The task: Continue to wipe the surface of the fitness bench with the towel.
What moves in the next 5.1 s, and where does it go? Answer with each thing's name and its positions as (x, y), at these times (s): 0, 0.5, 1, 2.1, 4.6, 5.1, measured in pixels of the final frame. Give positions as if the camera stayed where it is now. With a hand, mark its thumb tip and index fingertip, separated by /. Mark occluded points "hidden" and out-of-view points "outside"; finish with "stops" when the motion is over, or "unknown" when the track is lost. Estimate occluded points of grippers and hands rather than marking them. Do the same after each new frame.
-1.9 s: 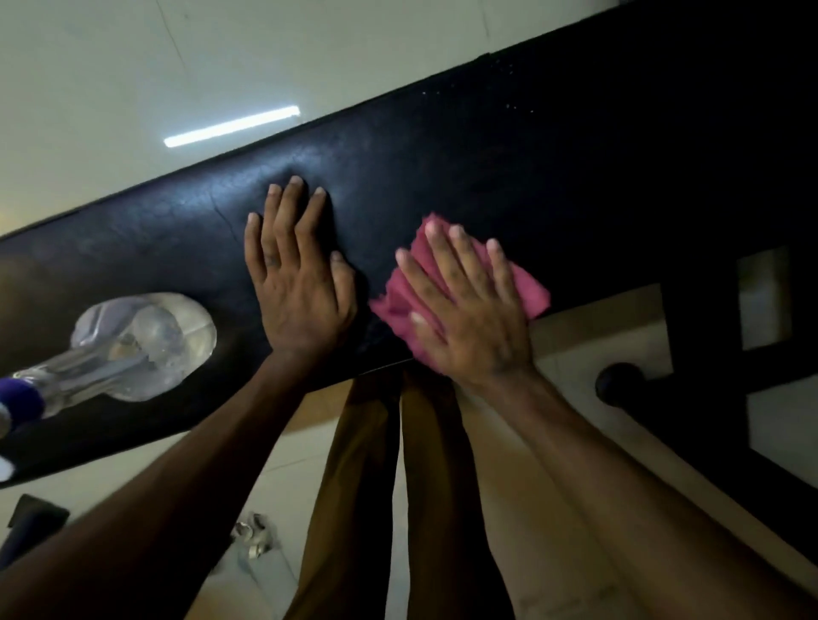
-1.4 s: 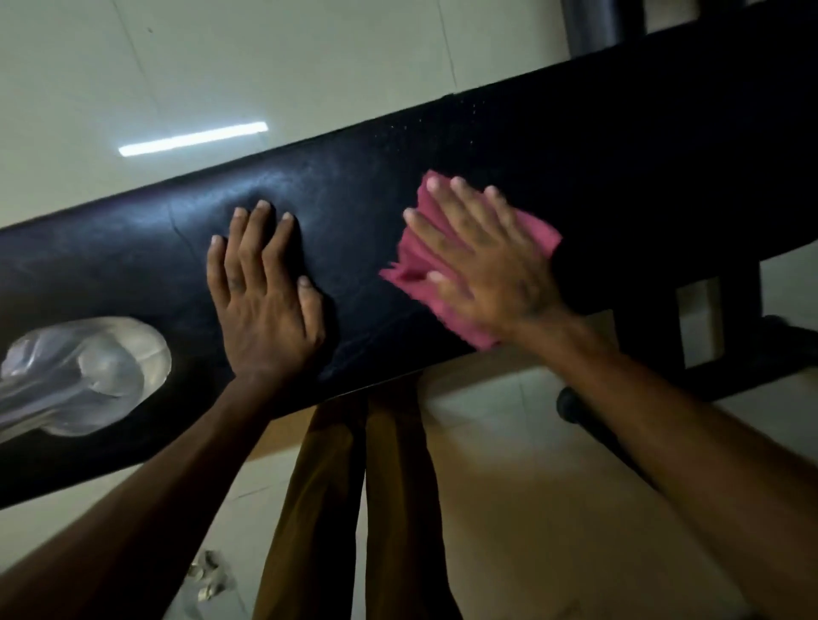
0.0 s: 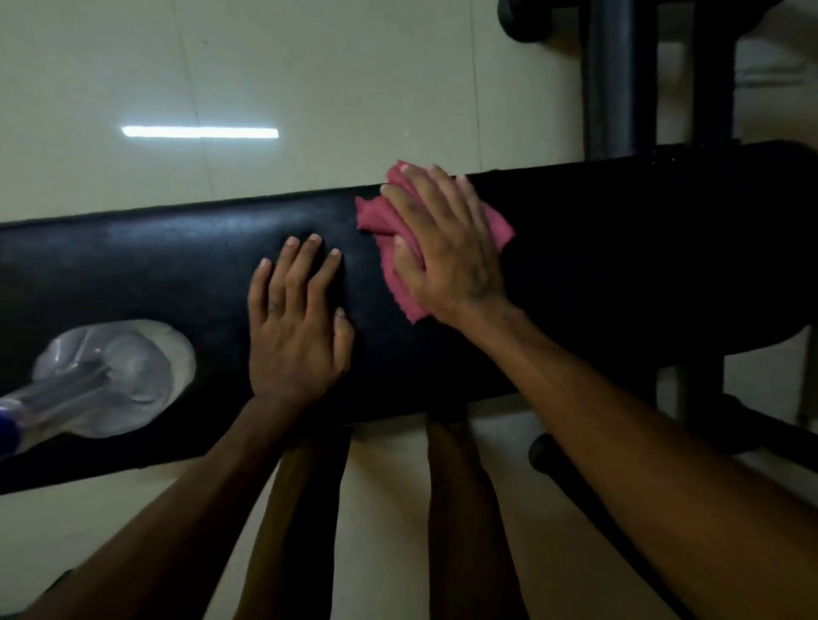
pink cleaning towel: (424, 233) (580, 192) (683, 189) (705, 309) hidden (739, 263)
left hand: (337, 307)/(324, 248) (552, 244)/(539, 205) (559, 234)/(547, 195) (562, 232)/(553, 191) (592, 278)/(597, 220) (592, 277)/(598, 220)
right hand: (404, 237)/(397, 185) (559, 188)/(549, 164) (669, 181)/(652, 147) (683, 311)/(700, 271) unknown

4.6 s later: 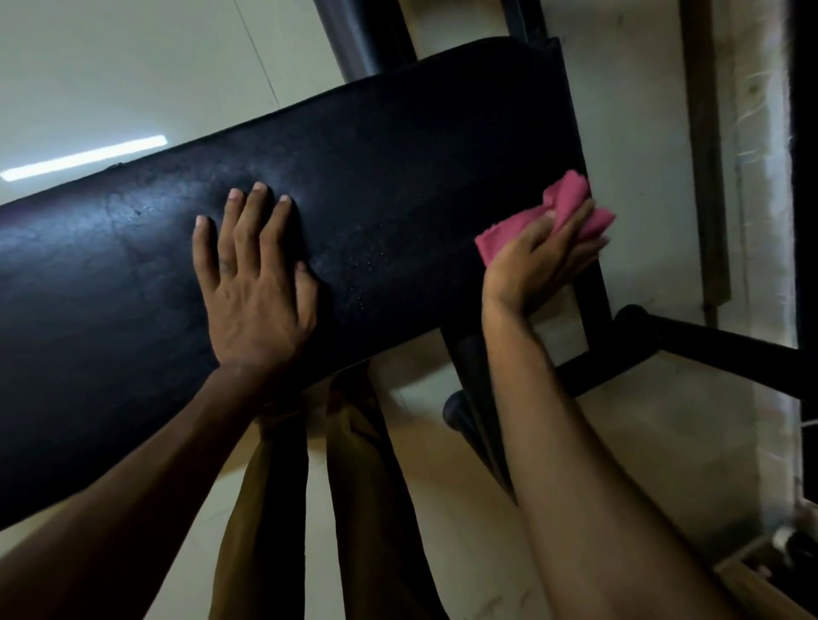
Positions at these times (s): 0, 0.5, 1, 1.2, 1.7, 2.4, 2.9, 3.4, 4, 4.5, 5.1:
pink cleaning towel: hidden (474, 196) (405, 247) (343, 321) (328, 325) (111, 276) (79, 257) (22, 319) outside (49, 452) outside
left hand: (297, 259)/(269, 192) (290, 260)/(267, 192) (179, 303)/(116, 246) (177, 302)/(118, 246) (177, 304)/(116, 245) (47, 395)/outside (158, 268)/(86, 207) (115, 320)/(64, 263) (57, 371)/outside (99, 431)/(27, 430) (17, 342)/outside

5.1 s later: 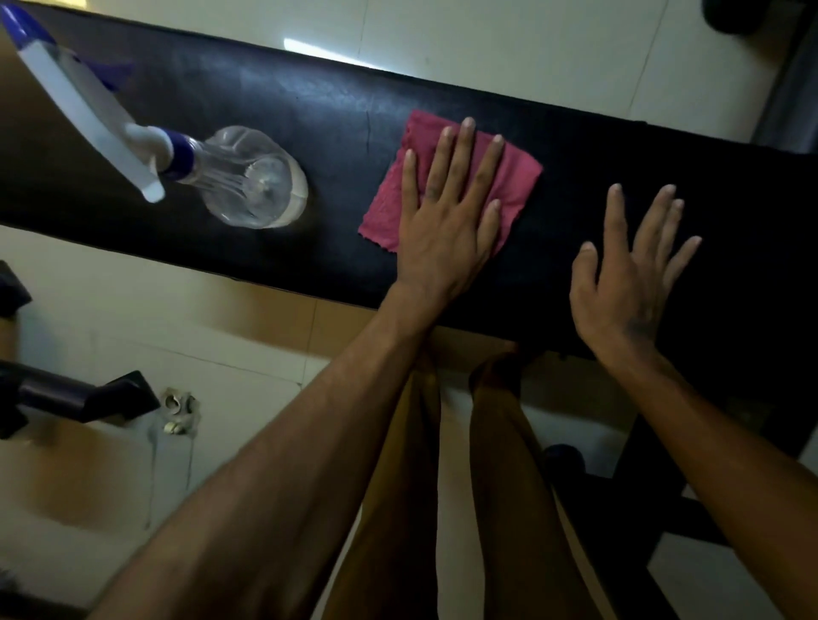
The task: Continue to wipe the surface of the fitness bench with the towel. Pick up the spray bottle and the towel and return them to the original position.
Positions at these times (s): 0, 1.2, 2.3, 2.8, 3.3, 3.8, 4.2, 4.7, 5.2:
pink cleaning towel: (447, 189) (400, 201) (377, 182) hidden hidden hidden hidden outside outside
clear spray bottle with white and blue trigger: (215, 169) (215, 169) (219, 224) hidden hidden hidden outside outside outside
left hand: (491, 201)/(483, 144) (245, 270)/(239, 243) (215, 223)/(183, 186) unknown
right hand: (588, 245)/(623, 188) (430, 178)/(441, 160) (369, 190)/(370, 113) unknown

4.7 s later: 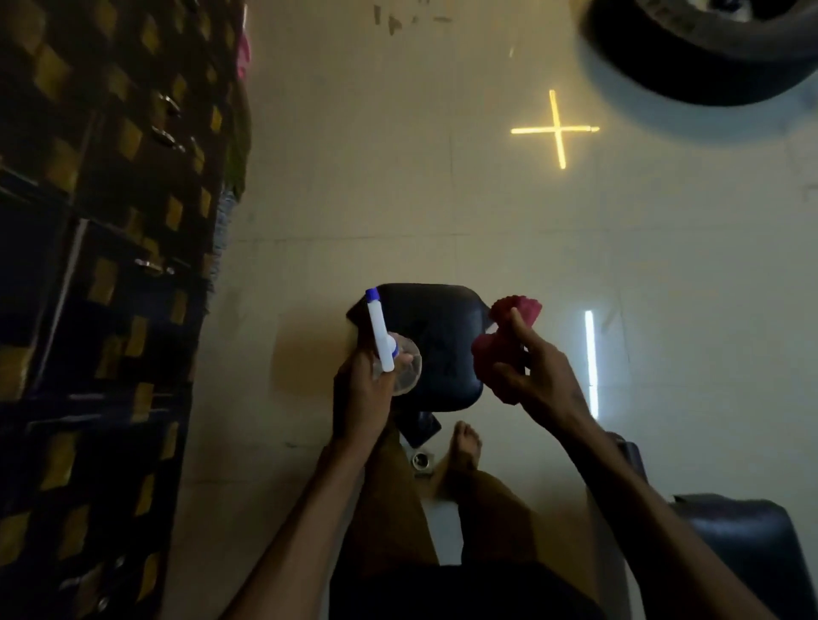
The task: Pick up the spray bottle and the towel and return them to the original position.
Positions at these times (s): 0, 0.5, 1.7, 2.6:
pink cleaning towel: (504, 345) (431, 337) (441, 340) (441, 333)
clear spray bottle with white and blue trigger: (392, 353) (383, 337) stops
left hand: (399, 356)/(377, 331) (384, 338)/(376, 323) (394, 342)/(379, 337) (396, 337)/(383, 327)
right hand: (497, 365)/(515, 303) (444, 352)/(441, 315) (457, 335)/(458, 320) (453, 344)/(449, 324)

